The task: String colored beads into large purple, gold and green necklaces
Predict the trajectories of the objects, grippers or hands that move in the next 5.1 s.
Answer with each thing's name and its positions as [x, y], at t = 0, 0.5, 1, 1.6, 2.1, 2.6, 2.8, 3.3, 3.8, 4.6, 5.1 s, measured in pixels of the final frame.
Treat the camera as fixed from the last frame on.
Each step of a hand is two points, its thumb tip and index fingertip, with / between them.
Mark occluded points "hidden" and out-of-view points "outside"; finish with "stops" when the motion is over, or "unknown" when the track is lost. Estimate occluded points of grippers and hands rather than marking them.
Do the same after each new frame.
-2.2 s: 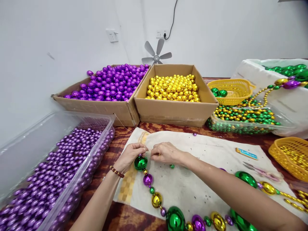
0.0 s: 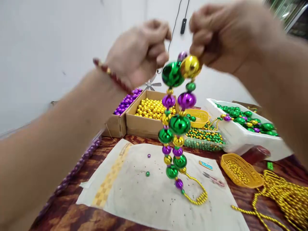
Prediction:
purple, gold and green bead necklace: [178, 122] [200, 132] [235, 149] [224, 176] [225, 142] [233, 144] [233, 146] [298, 124] outside [212, 176] [207, 181]

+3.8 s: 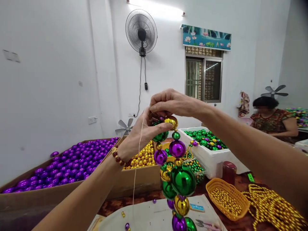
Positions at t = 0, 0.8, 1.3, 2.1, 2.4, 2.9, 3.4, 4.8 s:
purple, gold and green bead necklace: [174, 176] [173, 228] outside outside outside outside outside outside
left hand: [171, 121]/[168, 111] [167, 192]/[168, 194] [168, 205]/[168, 201] [161, 212]/[160, 216] [162, 224]/[160, 228] outside outside outside
right hand: [153, 110]/[156, 115] [160, 180]/[163, 185] [159, 193]/[160, 198] outside outside outside outside [216, 224]/[212, 220]

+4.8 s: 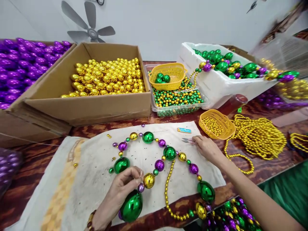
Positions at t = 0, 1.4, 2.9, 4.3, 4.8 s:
purple, gold and green bead necklace: [161, 172] [157, 174] [155, 174] stops
pink-handled thread snips: [192, 141] [147, 151] hidden [189, 149] [189, 149]
left hand: [141, 178]/[139, 183] [139, 173]/[136, 178] [137, 172]/[135, 177] [132, 170]/[132, 172] [129, 164]/[130, 165]
right hand: [197, 143]/[193, 139] [150, 149]/[152, 149] [132, 157]/[129, 160] [140, 157]/[140, 161] [149, 152]/[148, 155]

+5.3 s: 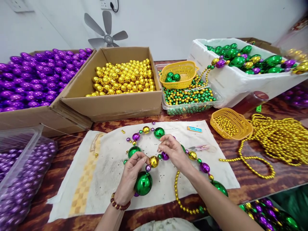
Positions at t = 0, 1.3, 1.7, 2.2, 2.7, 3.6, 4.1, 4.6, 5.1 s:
left hand: [146, 157]/[146, 160] [153, 162]/[151, 164] [152, 164]/[150, 166] [153, 168]/[153, 171] [149, 169]/[155, 169] [146, 167]/[152, 166] [146, 166]/[151, 166] [146, 166]/[151, 166] [145, 165]/[149, 165]
right hand: [160, 146]/[162, 141] [159, 146]/[159, 140] [161, 161]/[159, 154] [158, 156]/[152, 160] [153, 164]/[150, 165] [155, 158]/[151, 160] [153, 164]/[150, 163] [154, 160]/[150, 161] [153, 164]/[149, 165]

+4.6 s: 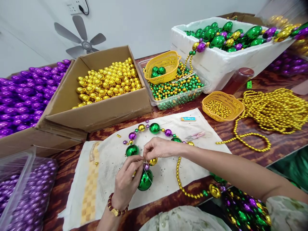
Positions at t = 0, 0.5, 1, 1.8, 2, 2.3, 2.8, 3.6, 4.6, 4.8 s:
left hand: [141, 166]/[145, 165] [141, 165]/[144, 163] [141, 165]/[144, 165] [142, 166]/[143, 167] [140, 165]/[143, 167] [141, 166]/[143, 167] [140, 166]/[143, 167] [138, 168]/[139, 169] [147, 161]/[145, 159] [147, 163]/[145, 162]
right hand: [148, 158]/[145, 160] [148, 162]/[145, 163] [148, 161]/[145, 163] [147, 159]/[146, 163] [147, 159]/[145, 163] [145, 159]/[142, 161] [145, 158]/[144, 160] [161, 156]/[163, 162] [155, 155]/[153, 160] [142, 150]/[142, 155]

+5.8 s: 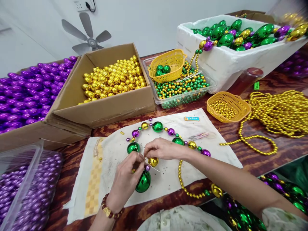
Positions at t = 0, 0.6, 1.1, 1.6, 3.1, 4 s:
pink-handled thread snips: [198, 136] [198, 136] [198, 136] [198, 136] [196, 135] [156, 158]
left hand: [145, 163]/[144, 167] [141, 162]/[144, 163] [139, 164]/[143, 163] [138, 164]/[139, 164] [146, 152]/[143, 151] [145, 154]/[142, 156]
right hand: [148, 155]/[145, 158] [147, 156]/[146, 158] [144, 156]/[140, 160] [154, 150]/[153, 152] [198, 135]/[196, 134] [159, 163]/[157, 161]

